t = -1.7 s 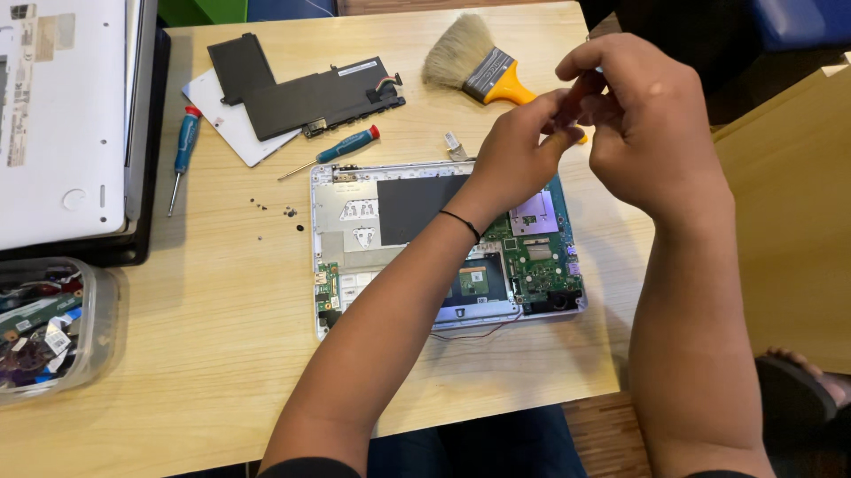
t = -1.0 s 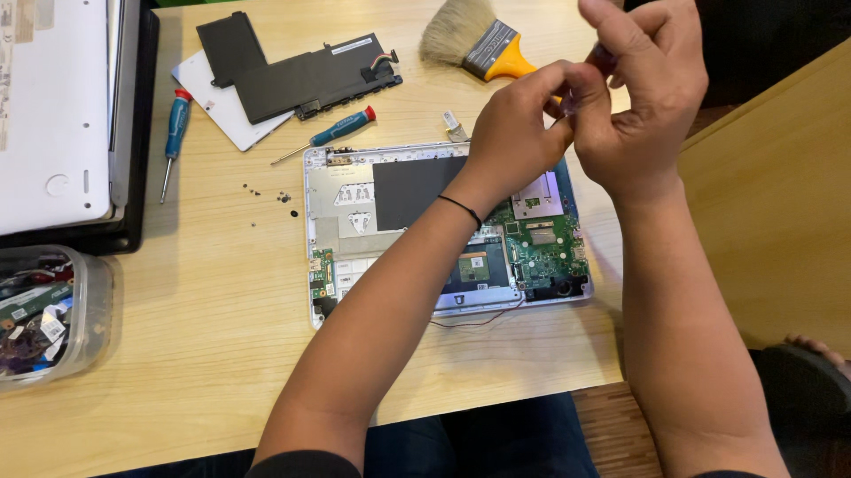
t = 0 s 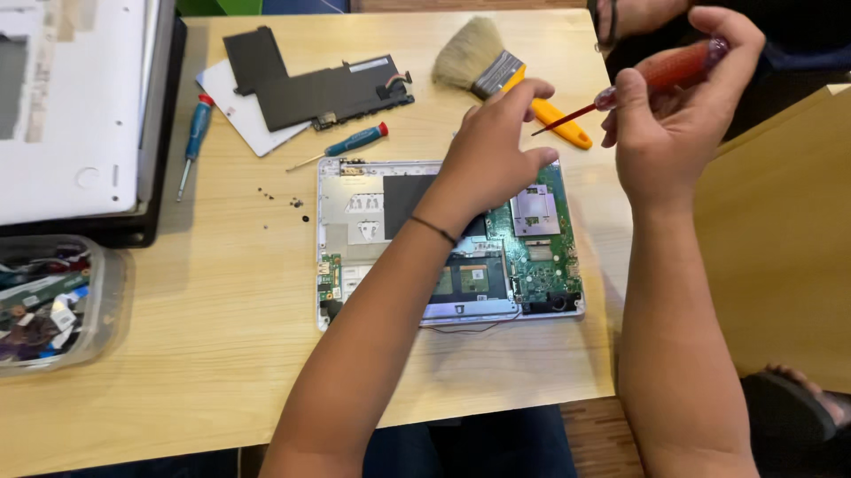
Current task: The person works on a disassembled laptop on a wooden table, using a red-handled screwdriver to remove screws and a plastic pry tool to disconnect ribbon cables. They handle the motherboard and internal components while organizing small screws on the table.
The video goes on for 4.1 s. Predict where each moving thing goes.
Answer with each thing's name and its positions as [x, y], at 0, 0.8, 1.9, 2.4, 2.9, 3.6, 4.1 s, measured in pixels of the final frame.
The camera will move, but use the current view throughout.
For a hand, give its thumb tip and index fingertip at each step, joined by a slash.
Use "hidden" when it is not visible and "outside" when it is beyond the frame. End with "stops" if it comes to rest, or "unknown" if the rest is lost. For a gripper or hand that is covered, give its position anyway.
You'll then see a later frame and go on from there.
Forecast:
red-handled screwdriver: [636, 86] [636, 127] [585, 141] [547, 151] [534, 157] [544, 144] [547, 150]
left hand: [552, 155]/[551, 95] [429, 190]/[441, 168] [467, 199]/[465, 162] [336, 148]/[343, 156] [239, 214]/[253, 215] [300, 197]/[293, 204] [265, 233]/[252, 204]
right hand: [633, 76]/[692, 26] [625, 113]/[682, 76] [592, 114]/[647, 82] [552, 129]/[586, 106] [536, 134]/[560, 105] [548, 123]/[569, 98] [547, 130]/[563, 103]

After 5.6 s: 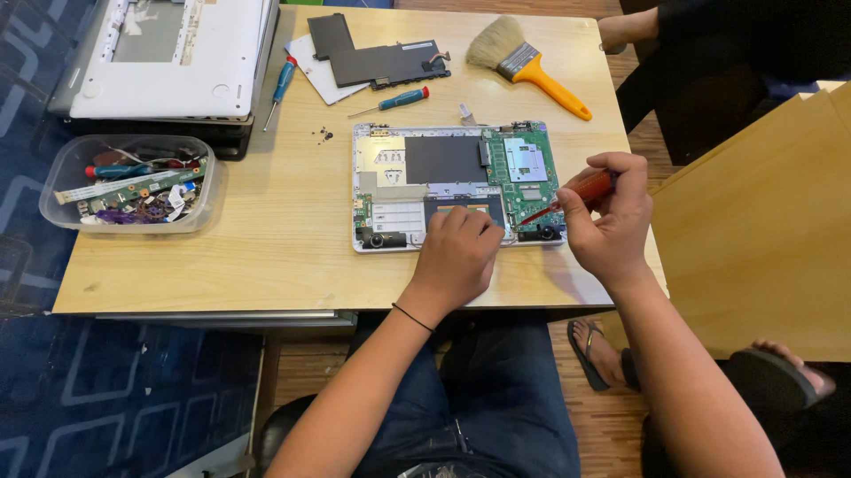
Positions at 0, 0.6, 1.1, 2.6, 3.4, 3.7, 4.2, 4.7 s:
red-handled screwdriver: [574, 197] [570, 199] [566, 196] [549, 205] [544, 207] [549, 219] [552, 214] [549, 203]
left hand: [485, 244]/[491, 242] [488, 242]/[491, 239] [494, 242]/[496, 239] [545, 202]/[557, 209] [548, 212]/[558, 218] [543, 218]/[549, 214] [549, 210]/[568, 217] [557, 221]/[567, 210]
right hand: [559, 186]/[593, 165] [558, 190]/[592, 167] [560, 185]/[578, 171] [570, 200]/[572, 179] [564, 210]/[572, 202] [602, 230]/[559, 219] [577, 204]/[586, 197] [570, 201]/[585, 194]

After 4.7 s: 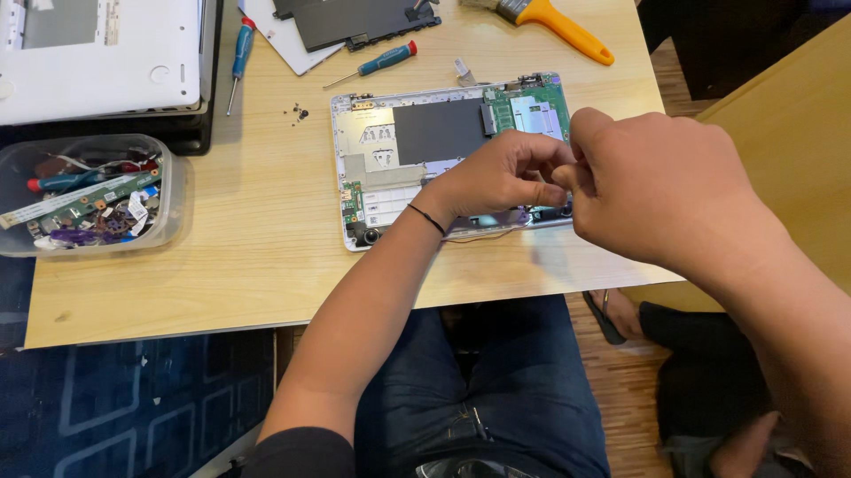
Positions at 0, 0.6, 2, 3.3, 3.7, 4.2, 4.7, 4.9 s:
red-handled screwdriver: [558, 181] [561, 178] [691, 178] [650, 172] [660, 183] [658, 187] [651, 182] [623, 175]
left hand: [570, 201]/[581, 186] [598, 204]/[572, 177] [546, 178]/[546, 173] [530, 156]/[542, 158] [449, 101]/[471, 93] [463, 110]/[483, 106] [461, 110]/[483, 107] [462, 113]/[483, 114]
right hand: [584, 177]/[603, 166] [642, 194]/[577, 184] [692, 179]/[699, 173] [660, 159]/[674, 170] [671, 172]/[675, 181] [667, 176]/[671, 184] [658, 167]/[677, 179] [628, 162]/[655, 172]

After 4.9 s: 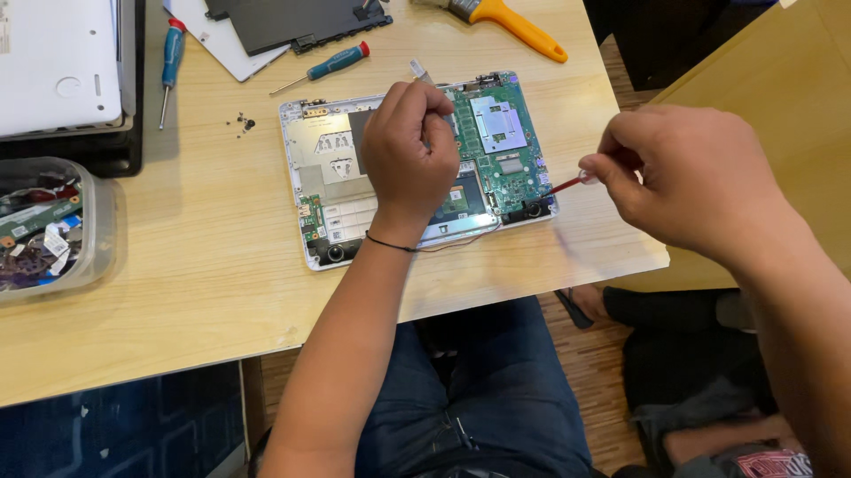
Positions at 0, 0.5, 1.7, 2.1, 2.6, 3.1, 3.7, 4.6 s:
left hand: [424, 120]/[446, 120] [442, 126]/[464, 125] [583, 173]/[592, 170] [589, 182]/[587, 168] [573, 185]/[574, 174] [613, 176]/[572, 163] [613, 177]/[593, 165] [607, 189]/[590, 161]
right hand: [595, 163]/[621, 171] [603, 168]/[629, 170] [590, 152]/[621, 127] [663, 160]/[633, 151] [651, 171]/[586, 167] [621, 133]/[629, 145] [606, 147]/[646, 154] [601, 163]/[615, 155]

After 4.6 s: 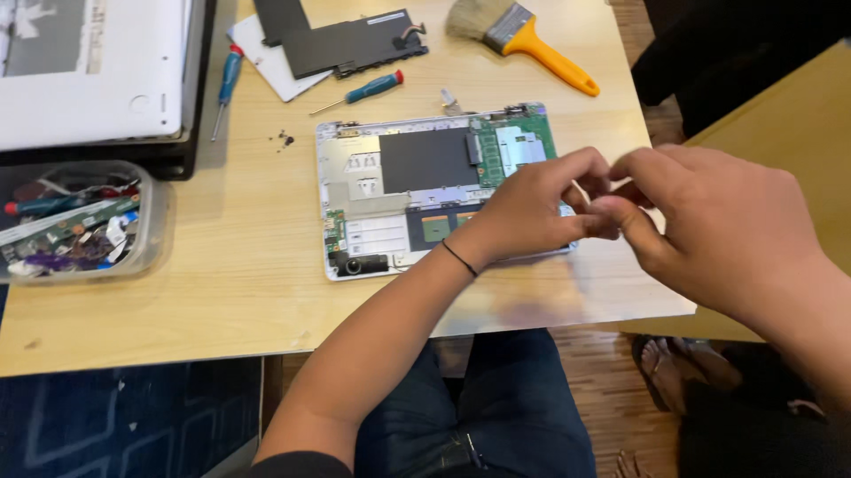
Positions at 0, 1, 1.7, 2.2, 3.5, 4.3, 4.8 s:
red-handled screwdriver: [601, 212] [594, 209] [666, 188] [677, 190] [641, 205] [618, 210] [607, 209]
left hand: [618, 229]/[602, 200] [588, 219]/[574, 211] [556, 221]/[566, 225] [544, 206]/[562, 223] [544, 199]/[553, 212] [605, 216]/[619, 219] [620, 221]/[609, 207]
right hand: [613, 203]/[629, 196] [621, 239]/[609, 203] [690, 175]/[688, 175] [702, 178]/[704, 179] [659, 197]/[660, 195] [644, 206]/[609, 204] [619, 219]/[612, 200]

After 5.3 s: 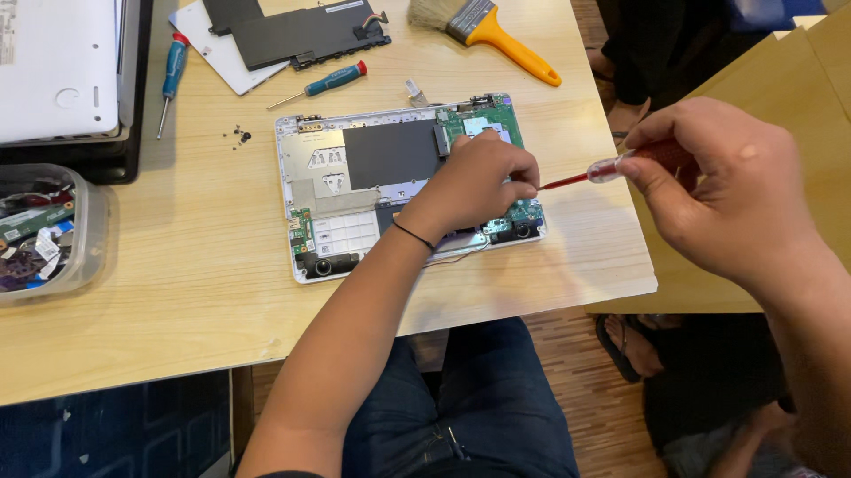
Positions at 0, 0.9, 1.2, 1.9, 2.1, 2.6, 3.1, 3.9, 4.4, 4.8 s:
red-handled screwdriver: [612, 170] [580, 136] [558, 122] [568, 118] [566, 108] [560, 110] [561, 105] [555, 116] [564, 114] [557, 109]
left hand: [531, 189]/[529, 202] [215, 147]/[231, 148] [200, 162]/[229, 162] [491, 125]/[508, 92] [566, 116]/[558, 129] [558, 121]/[556, 114] [557, 126]/[555, 116] [555, 129]/[567, 107] [549, 129]/[564, 117] [547, 120]/[558, 114]
right hand: [622, 160]/[637, 156] [596, 127]/[599, 130] [565, 79]/[603, 104] [613, 105]/[565, 94] [554, 120]/[566, 97] [594, 110]/[566, 88] [621, 92]/[599, 70] [578, 67]/[605, 71] [588, 89]/[600, 80] [567, 59]/[588, 83]

